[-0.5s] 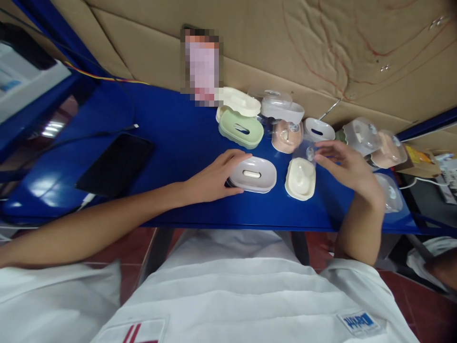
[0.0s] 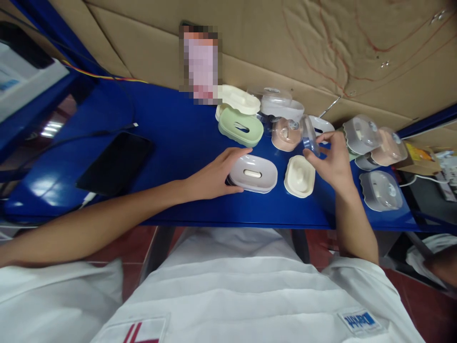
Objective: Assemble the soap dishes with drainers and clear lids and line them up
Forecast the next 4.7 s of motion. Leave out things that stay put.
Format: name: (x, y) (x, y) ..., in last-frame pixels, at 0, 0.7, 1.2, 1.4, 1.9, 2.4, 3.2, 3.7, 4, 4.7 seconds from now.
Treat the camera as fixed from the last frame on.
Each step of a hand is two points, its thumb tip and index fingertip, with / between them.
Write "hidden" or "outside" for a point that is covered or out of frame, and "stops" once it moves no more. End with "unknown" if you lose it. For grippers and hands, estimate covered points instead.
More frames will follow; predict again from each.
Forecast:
cream soap dish base: (253, 176) hidden hidden hidden (251, 136) hidden hidden hidden hidden hidden
gray slotted drainer: (253, 172) (244, 174) (254, 176) (253, 175) (251, 131) (276, 168) (326, 137) (327, 141) stops
clear lid with sticker: (310, 136) (245, 171) (254, 173) (253, 173) (249, 121) (283, 163) (328, 133) stops
cream soap dish base: (300, 176) (300, 176) (300, 176) (300, 176) (300, 176) (300, 176) (300, 176) (285, 187) (286, 183) (260, 191)
gray slotted drainer: (321, 128) (321, 128) (316, 129) (315, 128) (254, 172) (240, 176) (252, 165) (250, 159) (253, 150) (261, 177)
left hand: (242, 190)/(252, 150) (244, 193)/(251, 156) (240, 191)/(252, 157) (241, 191)/(253, 158) (243, 165)/(228, 106) (250, 188)/(255, 139) (240, 185)/(246, 177) (238, 172)/(242, 167) (237, 166)/(243, 158) (245, 189)/(251, 184)
right hand: (304, 152)/(310, 139) (260, 193)/(244, 179) (315, 138)/(321, 119) (311, 136)/(313, 130) (257, 192)/(247, 181) (276, 192)/(274, 166) (317, 140)/(333, 132) (270, 187)/(275, 176) (281, 180)/(289, 169) (269, 198)/(258, 165)

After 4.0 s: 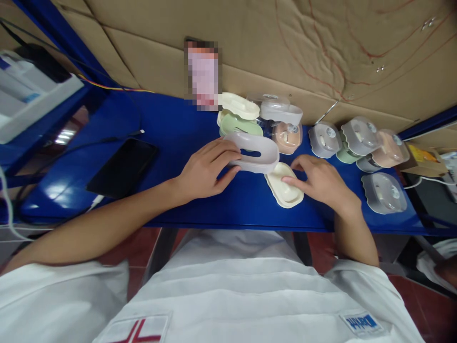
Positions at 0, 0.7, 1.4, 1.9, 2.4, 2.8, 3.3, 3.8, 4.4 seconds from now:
cream soap dish base: (285, 185) (258, 192) (255, 175) (253, 174) (249, 174) hidden hidden hidden hidden
gray slotted drainer: (252, 153) (261, 179) (257, 170) (256, 170) (252, 170) (252, 169) (252, 169) (256, 166) (336, 129)
clear lid with sticker: (276, 104) (276, 104) (276, 104) (275, 105) (271, 144) (253, 165) (253, 165) (257, 161) (338, 125)
left hand: (237, 169)/(243, 161) (246, 192)/(251, 186) (246, 187)/(254, 181) (245, 184)/(249, 181) (243, 181)/(252, 149) (245, 183)/(255, 156) (243, 181)/(253, 153) (246, 181)/(251, 145) (242, 172)/(249, 146)
right hand: (281, 182)/(289, 171) (269, 200)/(258, 167) (268, 192)/(257, 167) (275, 109)/(280, 84) (274, 163)/(274, 139) (260, 188)/(254, 157) (260, 186)/(256, 159) (268, 184)/(260, 160) (327, 138)/(351, 122)

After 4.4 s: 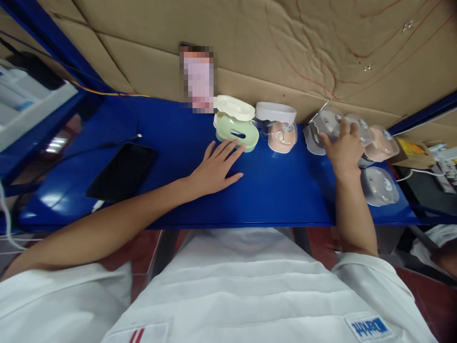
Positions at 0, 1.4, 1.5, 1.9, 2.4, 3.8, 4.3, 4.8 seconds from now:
green slotted drainer: (238, 133) (268, 154) (265, 155) (247, 162) (239, 165) (244, 166) (271, 136) (322, 112)
cream soap dish base: (235, 108) (244, 165) (248, 169) (244, 166) (239, 168) hidden hidden hidden
clear lid with sticker: (264, 128) (264, 128) (264, 128) (264, 128) (282, 133) (245, 161) (273, 131) (325, 107)
left hand: (240, 172)/(245, 147) (234, 174)/(243, 171) (237, 178)/(252, 173) (238, 180)/(245, 169) (235, 180)/(236, 171) (238, 178)/(239, 153) (241, 177)/(244, 141) (237, 178)/(249, 166)
right hand: (320, 136)/(342, 120) (269, 167)/(270, 159) (266, 168)/(265, 160) (249, 187)/(238, 175) (279, 148)/(274, 134) (255, 184)/(245, 164) (274, 162)/(275, 137) (320, 128)/(337, 105)

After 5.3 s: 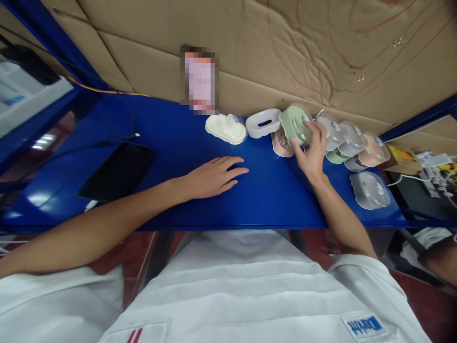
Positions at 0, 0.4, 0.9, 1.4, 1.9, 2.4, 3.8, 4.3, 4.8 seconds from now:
cream soap dish base: (225, 129) (225, 129) (225, 129) (225, 129) (218, 129) (232, 147) (234, 152) (245, 171) hidden
gray slotted drainer: (264, 123) (264, 123) (264, 123) (259, 134) (259, 145) (256, 144) (234, 148) (245, 168) (246, 169)
clear lid with sticker: (233, 127) (233, 127) (231, 138) (240, 163) (240, 180) (240, 180) (243, 184) (245, 162) (244, 163)
left hand: (235, 180)/(247, 171) (233, 168)/(243, 153) (230, 163)/(235, 152) (227, 178)/(246, 174) (224, 157)/(236, 148) (225, 158)/(230, 136) (226, 162)/(221, 151) (239, 180)/(241, 146) (238, 182)/(243, 149)
right hand: (293, 139)/(304, 122) (286, 140)/(299, 121) (277, 145)/(286, 124) (269, 155)/(264, 136) (264, 164)/(259, 155) (268, 160)/(261, 151) (253, 201)/(244, 186) (254, 183)/(244, 164) (253, 185)/(241, 168)

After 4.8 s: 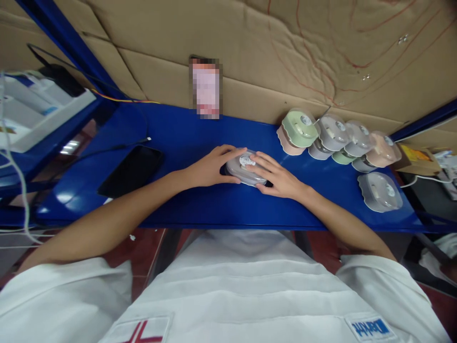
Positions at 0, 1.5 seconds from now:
gray slotted drainer: (247, 169) (237, 164)
clear lid with sticker: (247, 164) (237, 160)
right hand: (257, 185)/(245, 168) (299, 137)/(312, 117)

